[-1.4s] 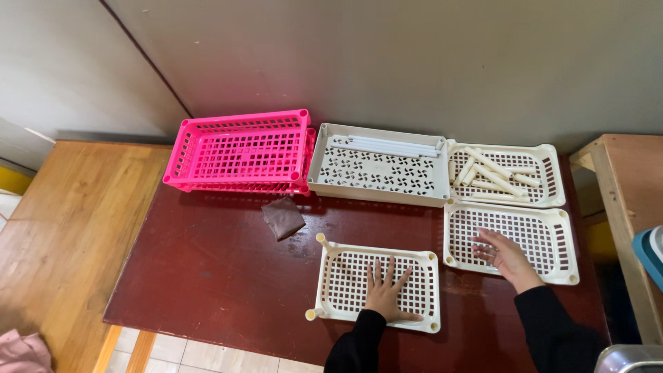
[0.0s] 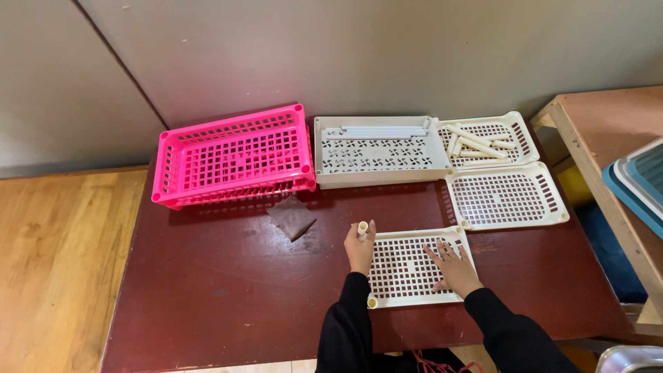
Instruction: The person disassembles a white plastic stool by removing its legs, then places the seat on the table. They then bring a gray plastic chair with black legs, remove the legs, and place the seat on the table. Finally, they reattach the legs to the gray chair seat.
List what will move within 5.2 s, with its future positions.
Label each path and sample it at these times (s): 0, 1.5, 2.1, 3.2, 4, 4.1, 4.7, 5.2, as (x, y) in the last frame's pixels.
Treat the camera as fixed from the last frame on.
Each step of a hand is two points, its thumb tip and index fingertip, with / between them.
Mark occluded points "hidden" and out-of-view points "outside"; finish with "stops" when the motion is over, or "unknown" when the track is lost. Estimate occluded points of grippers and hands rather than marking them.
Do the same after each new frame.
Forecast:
right hand: (432, 293)/(424, 246) (415, 298)/(424, 246) stops

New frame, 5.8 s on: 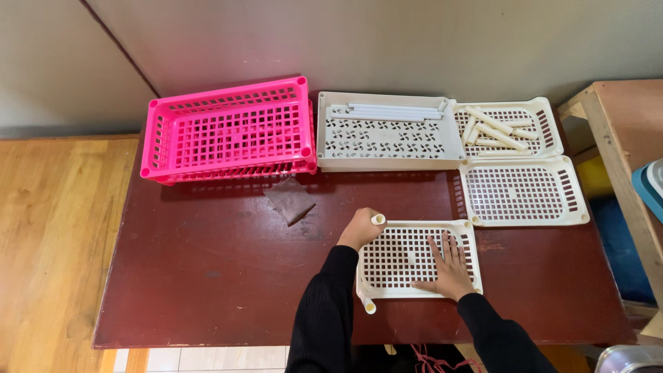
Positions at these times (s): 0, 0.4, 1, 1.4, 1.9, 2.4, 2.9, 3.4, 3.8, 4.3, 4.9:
white perforated plastic tray with corner sockets: (415, 259) (415, 260) (415, 261) (416, 260) (414, 257) (416, 260) (410, 266) (409, 266) (415, 266) (416, 263) (432, 260)
white plastic tube leg: (374, 222) (371, 217) (382, 224) (389, 208) (402, 210) (489, 231) (526, 193) (568, 150) stops
white plastic tube leg: (367, 303) (367, 303) (367, 303) (367, 303) (367, 303) (367, 303) (367, 303) (367, 303) (367, 303) (367, 303) (381, 225)
left hand: (384, 221)/(378, 227) (371, 203)/(376, 217) (384, 227)/(383, 231) (398, 200)/(393, 209) (405, 199)/(394, 189) (449, 226)/(454, 208) (425, 232)/(418, 216) (397, 235)/(400, 224) (403, 235)/(410, 225) (401, 260)/(412, 232) (368, 232)/(370, 224)
right hand: (412, 287)/(429, 238) (413, 288)/(430, 239) (413, 288)/(428, 238) (413, 287)/(429, 237) (412, 287)/(429, 235) (466, 233)/(450, 228) (525, 168)/(510, 172) (466, 221)/(475, 230) (463, 242)/(473, 238) (474, 262)/(483, 260) (481, 278)/(499, 266)

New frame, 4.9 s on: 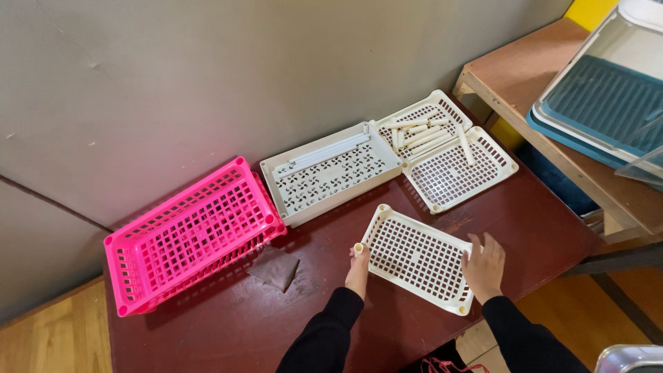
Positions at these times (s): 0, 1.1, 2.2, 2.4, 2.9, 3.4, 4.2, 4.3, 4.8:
white plastic tube leg: (358, 252) (359, 243) (359, 237) (357, 237) (360, 237) (360, 236) (365, 236) (365, 236) (356, 242)
left hand: (351, 261)/(350, 252) (352, 243)/(362, 245) (359, 224)/(368, 241) (354, 225)/(365, 243) (377, 238)/(367, 247) (361, 226)/(368, 240) (378, 242)/(377, 245) (376, 237)/(375, 243) (356, 231)/(363, 249)
right hand: (462, 253)/(470, 236) (413, 271)/(421, 240) stops

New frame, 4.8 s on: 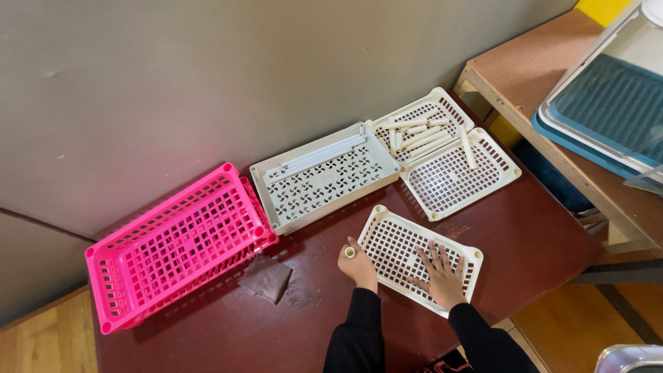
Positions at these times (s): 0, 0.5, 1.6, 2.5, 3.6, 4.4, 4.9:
white plastic tube leg: (350, 254) (359, 244) (353, 236) (366, 241) (365, 240) (361, 243) (351, 238)
left hand: (351, 237)/(358, 256) (372, 251)/(369, 251) (370, 233)/(360, 242) (379, 234)/(373, 246) (377, 239)/(372, 248) (374, 236)/(370, 249) (365, 230)/(362, 240)
right hand: (408, 279)/(416, 248) (407, 279)/(417, 247) (409, 274)/(422, 245) (380, 276)/(375, 254) stops

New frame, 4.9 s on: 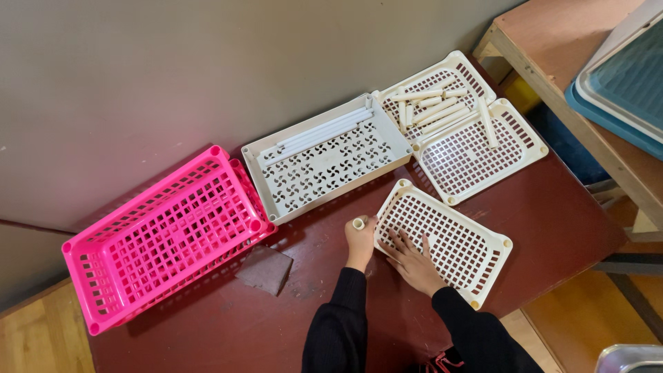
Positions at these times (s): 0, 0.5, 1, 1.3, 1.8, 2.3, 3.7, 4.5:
white perforated plastic tray with corner sockets: (440, 243) (440, 242) (440, 242) (433, 243) (425, 248) (434, 211) (473, 170) (478, 150)
white plastic tube leg: (358, 226) (355, 231) (392, 231) (434, 205) (464, 182) (512, 175) (441, 97) (441, 97)
left hand: (373, 215)/(369, 227) (349, 214)/(351, 219) (391, 220)/(392, 217) (396, 218)/(384, 209) (371, 218)/(365, 215) (361, 216)/(350, 213) (403, 207)/(393, 203) (438, 190)/(422, 188)
right hand: (389, 259)/(380, 241) (388, 261)/(383, 240) (413, 248)/(409, 240) (453, 227)/(445, 225) (494, 177)/(487, 181) (498, 135)/(493, 147) (490, 68)/(477, 79) (503, 138)/(508, 138)

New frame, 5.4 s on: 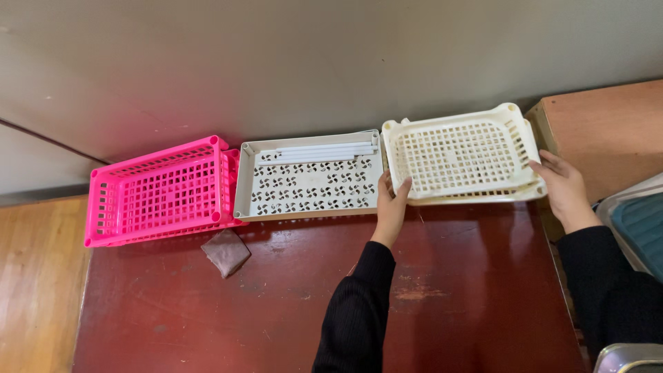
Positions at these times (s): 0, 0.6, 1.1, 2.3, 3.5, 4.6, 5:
white perforated plastic tray with corner sockets: (456, 154) (440, 153) (433, 158) stops
white perforated plastic tray with corner sockets: (465, 164) (448, 160) (433, 166) stops
left hand: (410, 182)/(394, 172) (403, 203)/(416, 179) (407, 233)/(413, 209) (423, 310)/(430, 286) outside outside outside
right hand: (533, 165)/(537, 153) (510, 181)/(526, 176) (509, 211)/(521, 195) (483, 341)/(524, 329) outside outside outside

